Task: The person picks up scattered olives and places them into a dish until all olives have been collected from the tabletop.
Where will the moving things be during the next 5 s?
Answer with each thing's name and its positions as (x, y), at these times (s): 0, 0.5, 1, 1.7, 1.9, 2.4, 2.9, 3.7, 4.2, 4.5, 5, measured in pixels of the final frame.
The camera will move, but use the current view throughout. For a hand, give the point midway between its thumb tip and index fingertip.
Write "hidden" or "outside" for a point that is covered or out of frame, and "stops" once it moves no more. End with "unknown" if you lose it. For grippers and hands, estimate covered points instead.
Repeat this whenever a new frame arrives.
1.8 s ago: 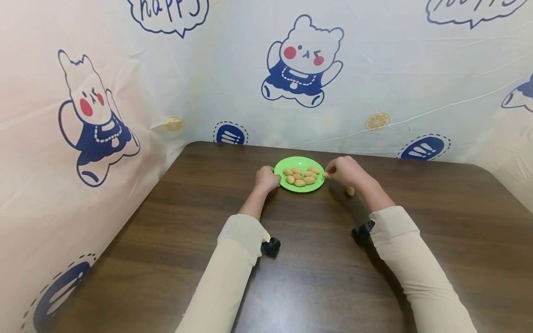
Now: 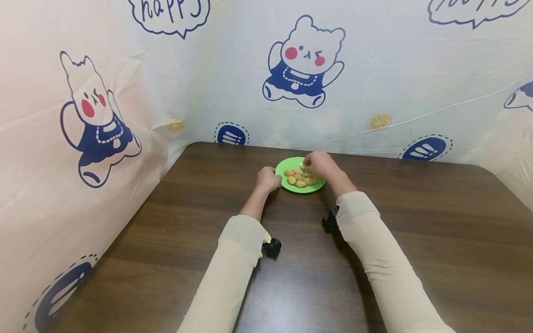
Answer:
right hand: (297, 166) (297, 168) (299, 168) (304, 170) (310, 171) (328, 177) (341, 184) (344, 190) stops

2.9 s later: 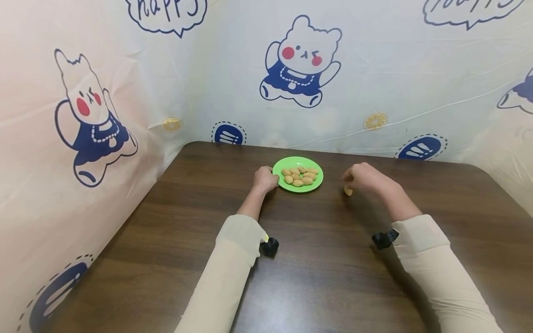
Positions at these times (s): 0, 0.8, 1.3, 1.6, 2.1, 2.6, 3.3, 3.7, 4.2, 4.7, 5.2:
yellow-orange olive: (348, 191) (347, 190) (346, 190) (346, 190) (345, 189) (341, 185) (331, 177) (326, 171) (319, 164) (314, 161) (308, 159)
right hand: (338, 184) (341, 189) (339, 189) (338, 189) (338, 189) (332, 185) (323, 177) (317, 170) (310, 163) (306, 159) (300, 159)

